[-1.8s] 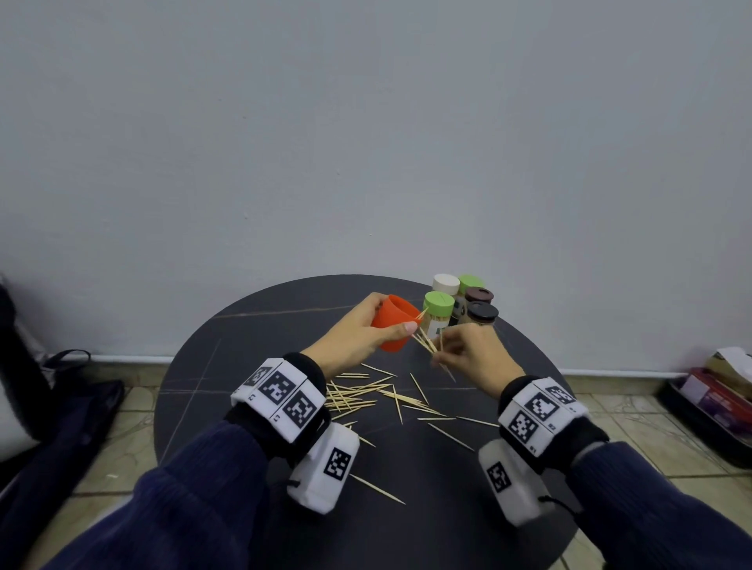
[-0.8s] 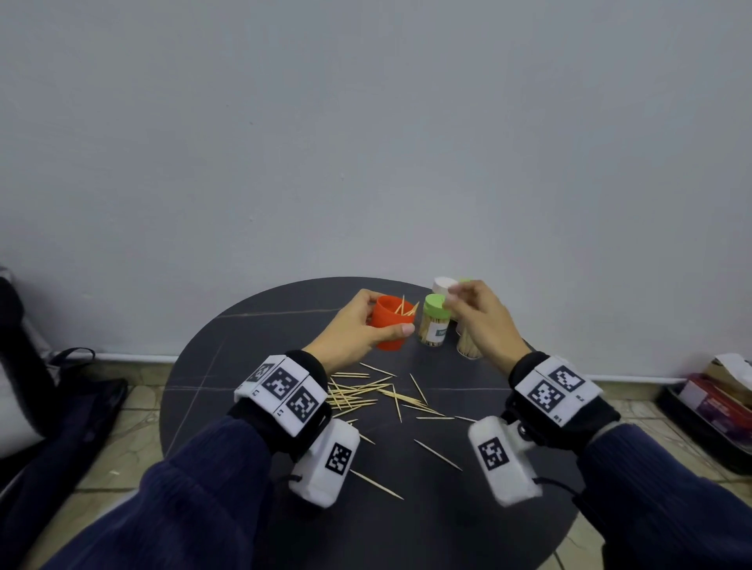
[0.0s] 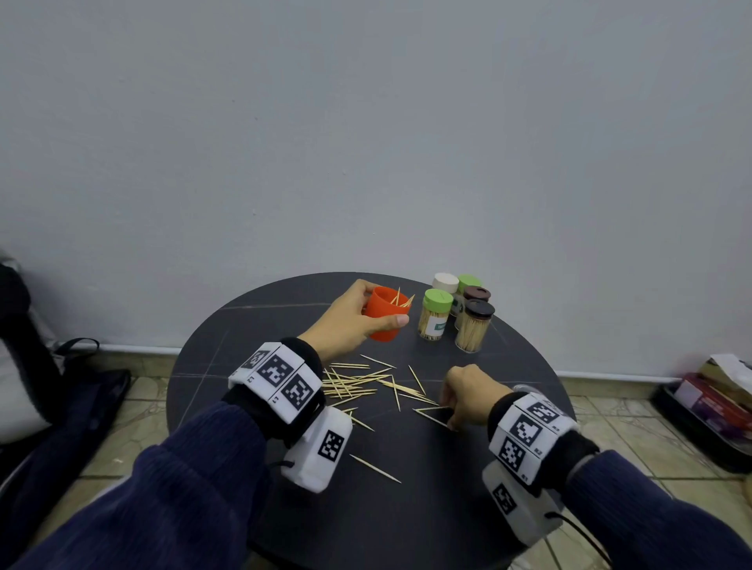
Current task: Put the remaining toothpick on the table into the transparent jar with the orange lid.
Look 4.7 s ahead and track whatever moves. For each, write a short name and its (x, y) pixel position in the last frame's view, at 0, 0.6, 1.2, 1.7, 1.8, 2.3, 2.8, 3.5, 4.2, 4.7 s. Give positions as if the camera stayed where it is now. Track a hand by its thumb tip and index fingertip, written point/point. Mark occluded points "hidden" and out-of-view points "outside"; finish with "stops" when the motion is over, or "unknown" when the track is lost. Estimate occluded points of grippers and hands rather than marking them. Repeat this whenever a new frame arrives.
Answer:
orange plastic jar: (387, 313) (382, 314) (382, 314) (382, 316) (382, 317) (383, 319) (384, 319) (386, 321) (383, 320) (339, 301)
bunch of toothpicks: (407, 391) (407, 391) (403, 389) (411, 394) (413, 398) (414, 398) (419, 367) (438, 258) (392, 305) hidden
left hand: (404, 317)/(383, 288) (401, 318)/(380, 289) (400, 317)/(380, 289) (400, 320)/(381, 292) (400, 320)/(380, 293) (402, 321)/(381, 293) (402, 323)/(381, 291) (405, 326)/(384, 296) (403, 323)/(384, 296) (357, 301)/(336, 273)
right hand: (449, 425)/(443, 397) (452, 407)/(442, 406) (396, 394)/(410, 376) (414, 393)/(416, 390) (416, 396)/(417, 394) (419, 397)/(418, 388) (418, 366)/(418, 362) (430, 254)/(435, 248) (395, 258)/(389, 259) (394, 335)/(387, 319)

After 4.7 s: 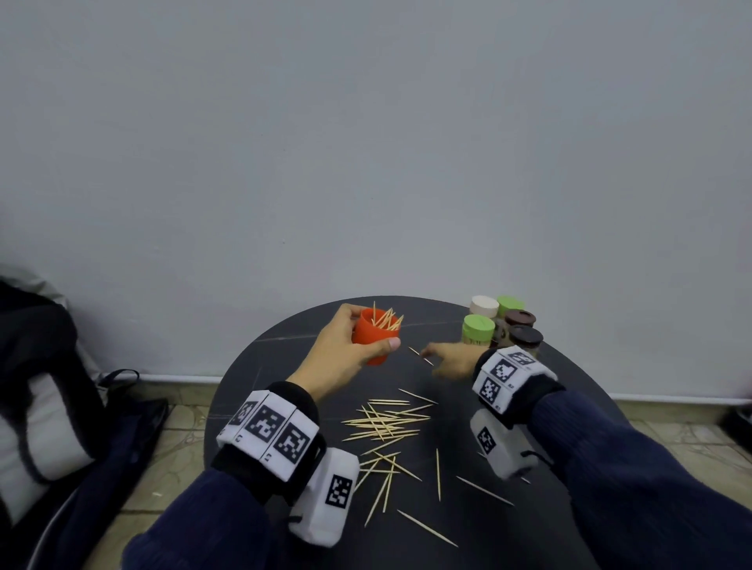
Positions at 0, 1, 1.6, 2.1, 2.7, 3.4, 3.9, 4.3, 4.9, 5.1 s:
orange plastic jar: (376, 336) (355, 328) (344, 339) (350, 339) (356, 339) (377, 335) (387, 343) (389, 343) (334, 336) (318, 337)
bunch of toothpicks: (387, 420) (381, 422) (375, 439) (385, 436) (401, 409) (431, 297) (400, 307) (402, 326) hidden hidden
left hand: (396, 337)/(372, 306) (373, 328)/(347, 300) (364, 340)/(336, 311) (369, 339)/(343, 310) (375, 339)/(350, 309) (395, 334)/(371, 309) (407, 345)/(386, 317) (409, 344)/(388, 316) (353, 335)/(330, 308) (337, 337)/(313, 311)
right hand: (433, 367)/(424, 349) (386, 411)/(380, 395) (379, 439)/(380, 425) (390, 432)/(398, 420) (406, 409)/(403, 396) (423, 281)/(423, 283) (397, 295)/(395, 296) (412, 304)/(392, 296) (384, 414)/(379, 387) (342, 441)/(323, 399)

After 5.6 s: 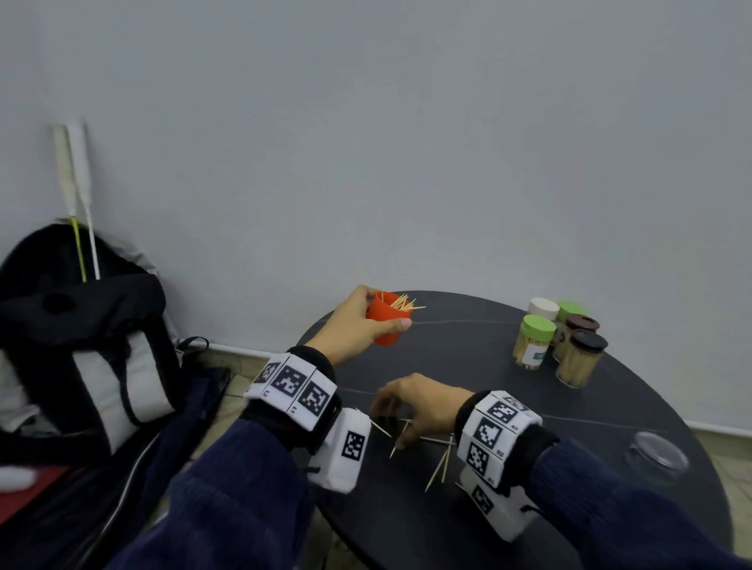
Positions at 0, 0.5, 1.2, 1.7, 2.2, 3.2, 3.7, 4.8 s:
orange plastic jar: (389, 319) (374, 318) (385, 319) (407, 322) (413, 325) (422, 331) (436, 334) (442, 332)
bunch of toothpicks: (457, 423) (457, 423) (457, 423) (457, 423) (448, 418) (467, 410) (480, 369) (454, 319)
left hand: (408, 319)/(383, 292) (393, 318)/(371, 292) (406, 320)/(382, 294) (426, 323)/(401, 294) (433, 327)/(407, 298) (444, 333)/(417, 305) (458, 337)/(431, 308) (465, 337)/(436, 307)
right hand: (396, 445)/(373, 413) (368, 428)/(358, 417) (423, 408)/(419, 400) (473, 407)/(464, 403) (460, 422)/(457, 410) (466, 402)/(465, 393) (471, 365)/(474, 361) (474, 285)/(468, 286)

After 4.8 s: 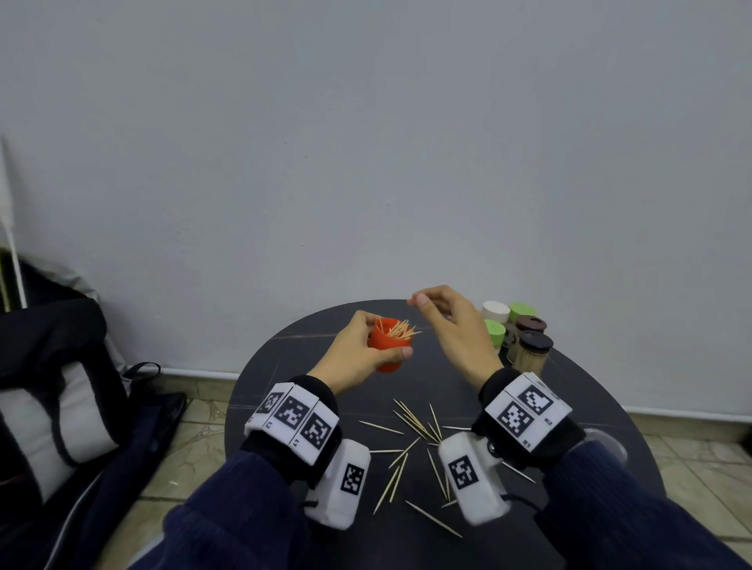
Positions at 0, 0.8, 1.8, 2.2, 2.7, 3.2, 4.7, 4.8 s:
orange plastic jar: (389, 344) (360, 343) (362, 345) (361, 347) (362, 349) (366, 352) (376, 348) (383, 348)
bunch of toothpicks: (416, 423) (404, 427) (385, 448) (386, 445) (387, 444) (387, 443) (443, 304) (443, 266)
left hand: (411, 348)/(384, 319) (379, 345)/(352, 315) (381, 349)/(355, 316) (380, 351)/(353, 318) (381, 352)/(354, 318) (385, 355)/(358, 323) (396, 347)/(369, 319) (403, 347)/(377, 320)
right hand: (416, 295)/(412, 296) (401, 407)/(397, 397) (389, 435)/(391, 426) (392, 430)/(390, 422) (391, 431)/(390, 423) (390, 428)/(388, 417) (443, 292)/(438, 297) (445, 260)/(437, 261)

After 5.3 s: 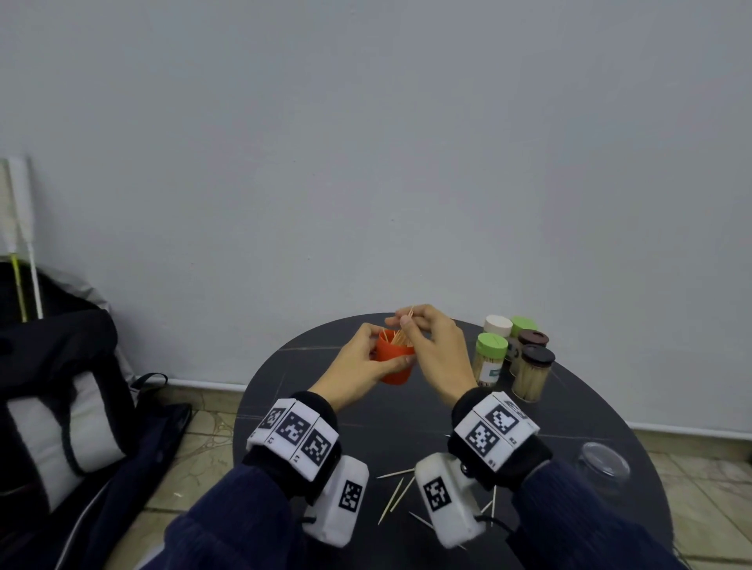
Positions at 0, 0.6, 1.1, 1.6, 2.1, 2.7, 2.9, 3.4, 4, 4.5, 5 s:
orange plastic jar: (394, 357) (385, 355) (386, 358) (388, 359) (388, 360) (389, 360) (390, 361) (405, 374) (398, 372) (395, 374) (384, 375)
small bunch of toothpicks: hidden (451, 474) (450, 466) (452, 474) (448, 472) (444, 463) (449, 427) (438, 310) (406, 350) hidden hidden
left hand: (412, 356)/(395, 336) (405, 355)/(382, 328) (405, 358)/(381, 329) (406, 362)/(381, 331) (408, 362)/(383, 333) (408, 363)/(383, 333) (408, 363)/(385, 334) (425, 379)/(400, 348) (417, 376)/(393, 346) (416, 379)/(392, 348) (405, 382)/(382, 350)
right hand: (400, 311)/(394, 315) (443, 382)/(446, 365) (459, 454)/(444, 443) (445, 484)/(446, 459) (446, 469)/(448, 445) (443, 459)/(447, 439) (450, 427)/(452, 428) (430, 305)/(431, 304) (414, 337)/(409, 321) (422, 354)/(411, 344) (400, 336)/(391, 318)

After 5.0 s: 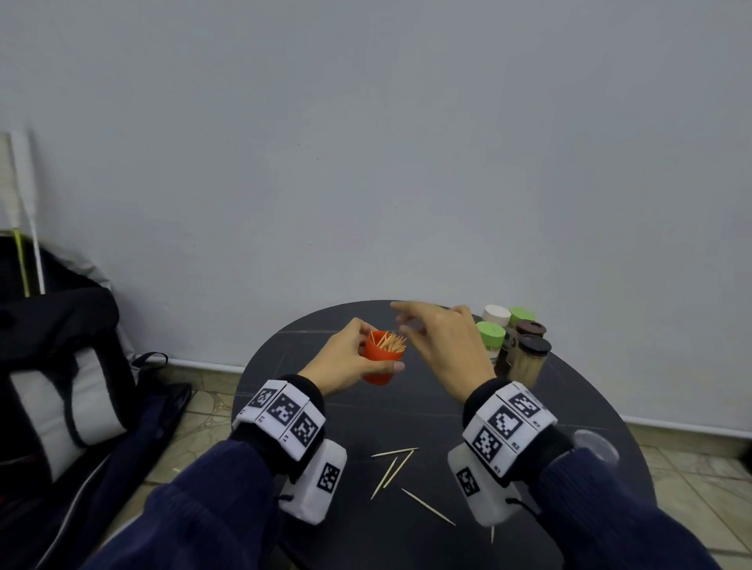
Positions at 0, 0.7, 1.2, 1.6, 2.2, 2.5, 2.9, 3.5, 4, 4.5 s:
orange plastic jar: (382, 357) (363, 352) (370, 353) (388, 353) (405, 355) (405, 357) (409, 355) (426, 358) (429, 361) (420, 360)
small bunch of toothpicks: (392, 467) (387, 469) (411, 461) (470, 432) (499, 469) (489, 467) (485, 445) (471, 320) (438, 344) hidden
left hand: (403, 365)/(381, 334) (383, 358)/(360, 329) (391, 359)/(366, 330) (409, 359)/(384, 331) (424, 362)/(399, 334) (426, 365)/(401, 334) (430, 361)/(404, 331) (447, 365)/(421, 336) (453, 367)/(426, 338) (442, 367)/(417, 337)
right hand: (399, 319)/(390, 301) (403, 468)/(388, 444) (409, 460)/(408, 443) (469, 431)/(468, 428) (485, 474)/(501, 451) (487, 463)/(490, 440) (479, 442)/(487, 421) (473, 320)/(474, 322) (434, 325)/(425, 309) (479, 444)/(503, 451)

